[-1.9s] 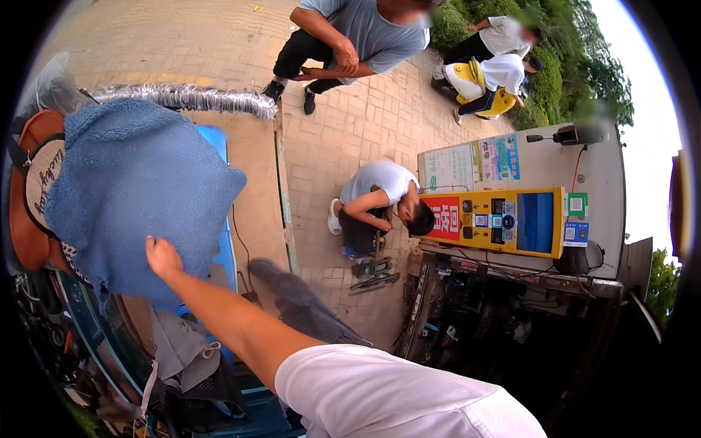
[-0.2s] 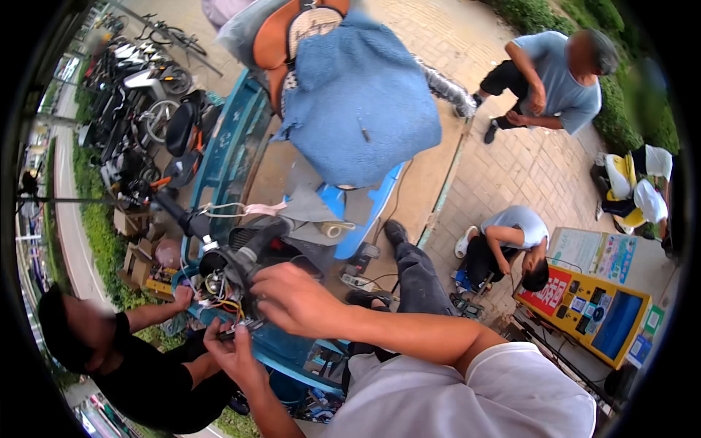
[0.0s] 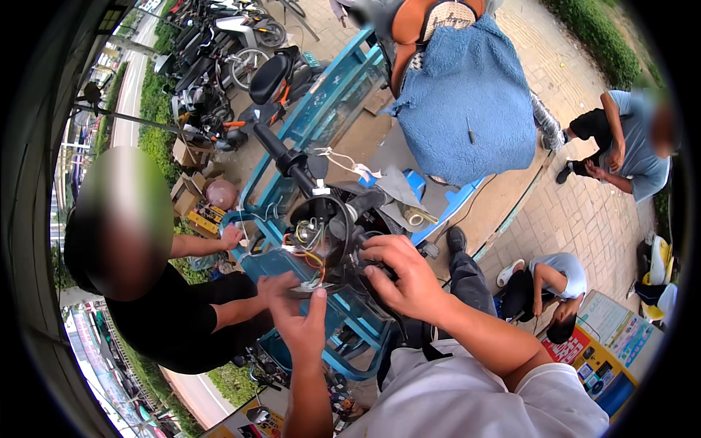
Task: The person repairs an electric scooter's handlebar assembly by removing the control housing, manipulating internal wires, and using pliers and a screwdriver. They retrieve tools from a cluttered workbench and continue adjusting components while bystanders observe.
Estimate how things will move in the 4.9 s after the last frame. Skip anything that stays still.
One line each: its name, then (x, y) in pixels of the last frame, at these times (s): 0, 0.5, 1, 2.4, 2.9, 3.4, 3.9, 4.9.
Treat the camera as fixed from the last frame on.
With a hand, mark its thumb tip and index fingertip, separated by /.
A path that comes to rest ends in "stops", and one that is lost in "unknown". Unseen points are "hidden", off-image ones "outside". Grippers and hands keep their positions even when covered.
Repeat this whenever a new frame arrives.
keys on a white lanyard: (334, 163) (334, 163) (334, 163) (334, 163) (334, 163) (333, 147) (326, 138) (427, 125)
black scooter handlebar with round wire housing: (323, 232) (328, 230) (337, 228) (333, 226) (331, 223) (336, 221) (335, 224) (331, 227)
left hand: (321, 292)/(293, 276) (312, 262)/(298, 245) (311, 245)/(310, 226) (322, 244)/(319, 228) (326, 235)/(320, 228) (330, 220)/(313, 194) (333, 221)/(320, 196) (308, 241)/(299, 229)
right hand: (373, 271)/(370, 253) (372, 261)/(369, 248) (335, 370)/(311, 361) (340, 210)/(349, 176) (339, 215)/(345, 201) (305, 170)/(334, 169) (309, 141)/(323, 147) (468, 134)/(476, 136)

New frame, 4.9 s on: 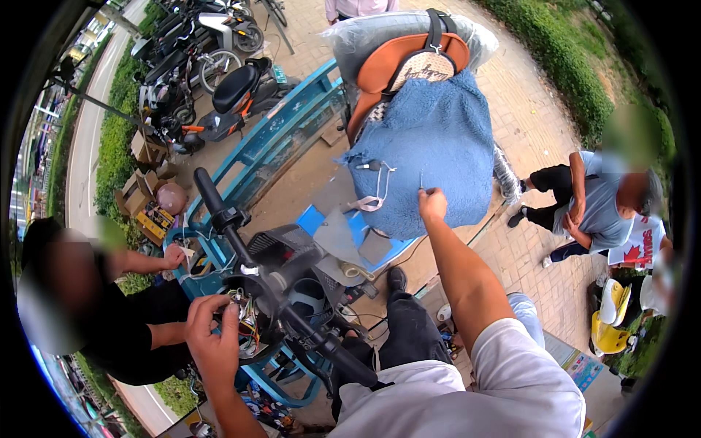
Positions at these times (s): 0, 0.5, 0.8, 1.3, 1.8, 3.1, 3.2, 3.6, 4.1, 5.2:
small dark-handled screwdriver: (422, 187) (414, 200) (336, 324) (257, 333) (264, 335) (345, 358) (393, 333) (437, 321) (382, 325) (254, 322)
black scooter handlebar with round wire housing: (259, 298) (259, 300) (266, 291) (278, 282) (282, 280) (271, 307) (271, 307) (271, 307) (271, 307) (265, 288)
left hand: (236, 309)/(228, 296) (257, 305)/(246, 285) (259, 302)/(248, 273) (260, 288)/(258, 263) (259, 284)/(261, 259) (305, 303)/(302, 295) (364, 267)/(361, 257) (413, 179)/(405, 161) (268, 227)/(267, 201) (253, 279)/(253, 276)
right hand: (421, 190)/(428, 191) (413, 209)/(413, 211) (340, 340)/(341, 324) (271, 335)/(284, 327) (278, 338)/(292, 333) (354, 362)/(356, 355) (398, 340)/(394, 339) (431, 329)/(426, 330) (379, 343)/(371, 331) (265, 321)/(277, 326)

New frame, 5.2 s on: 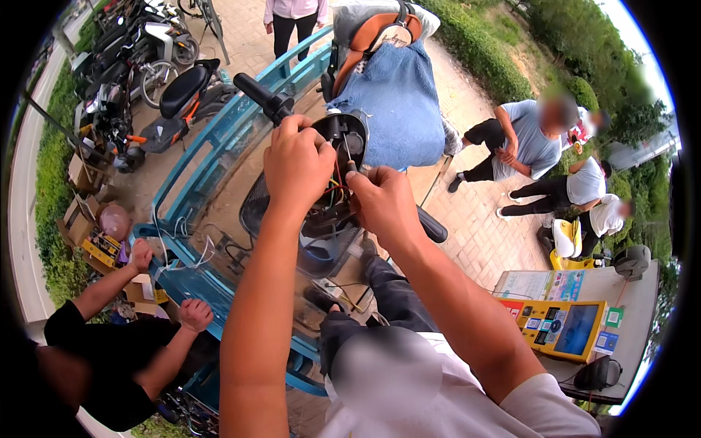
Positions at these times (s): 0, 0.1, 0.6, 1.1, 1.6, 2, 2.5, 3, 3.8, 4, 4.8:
black scooter handlebar with round wire housing: (340, 148) (341, 148) (340, 143) (345, 140) (343, 137) (347, 137) stops
left hand: (323, 145)/(319, 148) (325, 147)/(321, 149) (334, 153)/(326, 144) (341, 154)/(340, 147) (348, 154)/(336, 154) (344, 145)/(333, 145) (345, 143)/(332, 144) (345, 143)/(331, 144) (346, 147)/(333, 144) stops
right hand: (351, 173)/(354, 190) (350, 171)/(353, 187) (348, 171)/(354, 184) (345, 170)/(360, 176) (341, 174)/(349, 186) (341, 172)/(346, 188) (338, 177)/(335, 182) (335, 174)/(338, 180) (339, 177)/(340, 185) stops

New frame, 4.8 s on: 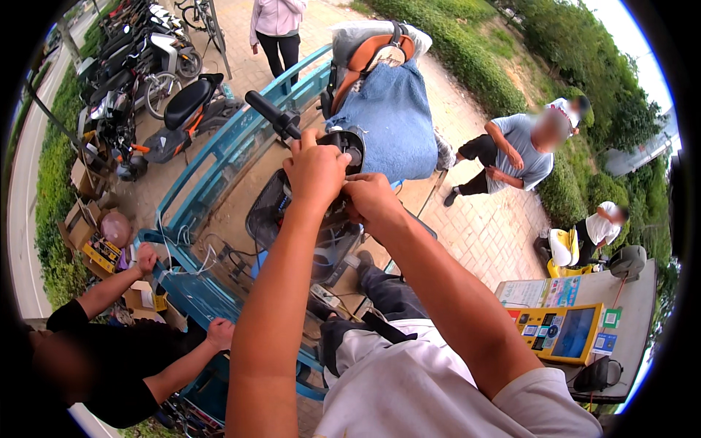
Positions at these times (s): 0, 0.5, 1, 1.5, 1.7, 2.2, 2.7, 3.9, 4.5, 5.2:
black scooter handlebar with round wire housing: (346, 151) (347, 153) (354, 154) (355, 153) (350, 152) (355, 152) (356, 154) (334, 154) (338, 153) (333, 155)
left hand: (345, 158)/(335, 158) (343, 157)/(336, 154) (336, 147)/(338, 130) (329, 142)/(340, 133) (324, 144)/(337, 133) (333, 138)/(349, 121) (337, 135)/(354, 121) (338, 195)/(323, 187) (340, 192)/(335, 188) (337, 197)/(328, 191)
right hand: (340, 183)/(338, 189) (340, 177)/(338, 186) (346, 178)/(339, 190) (350, 170)/(343, 182) (345, 170)/(342, 182) (349, 173)/(342, 187) (346, 174)/(344, 185) (333, 176)/(339, 184) (332, 178)/(345, 186) (338, 175)/(344, 180)

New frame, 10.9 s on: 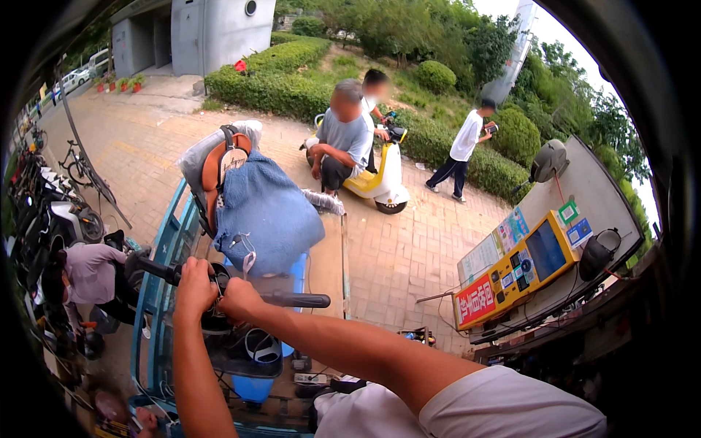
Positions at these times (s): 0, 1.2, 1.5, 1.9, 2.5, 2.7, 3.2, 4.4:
small dark-handled screwdriver: hidden (215, 286) (223, 292) (237, 265) (222, 265) (219, 267) (222, 265) (221, 261)
left hand: (209, 284)/(207, 274) (208, 285)/(199, 272) (214, 285)/(209, 276) (218, 280)/(212, 272) (217, 286)/(212, 275) (216, 287)/(211, 276) (217, 284)/(207, 279) (214, 293)/(208, 296)
right hand: (219, 304)/(230, 305) (220, 296)/(226, 290) (228, 300)/(233, 290) (245, 262)/(242, 257) (230, 263)/(228, 259) (229, 261)/(226, 257) (233, 264)/(232, 257) (228, 257)/(230, 252)

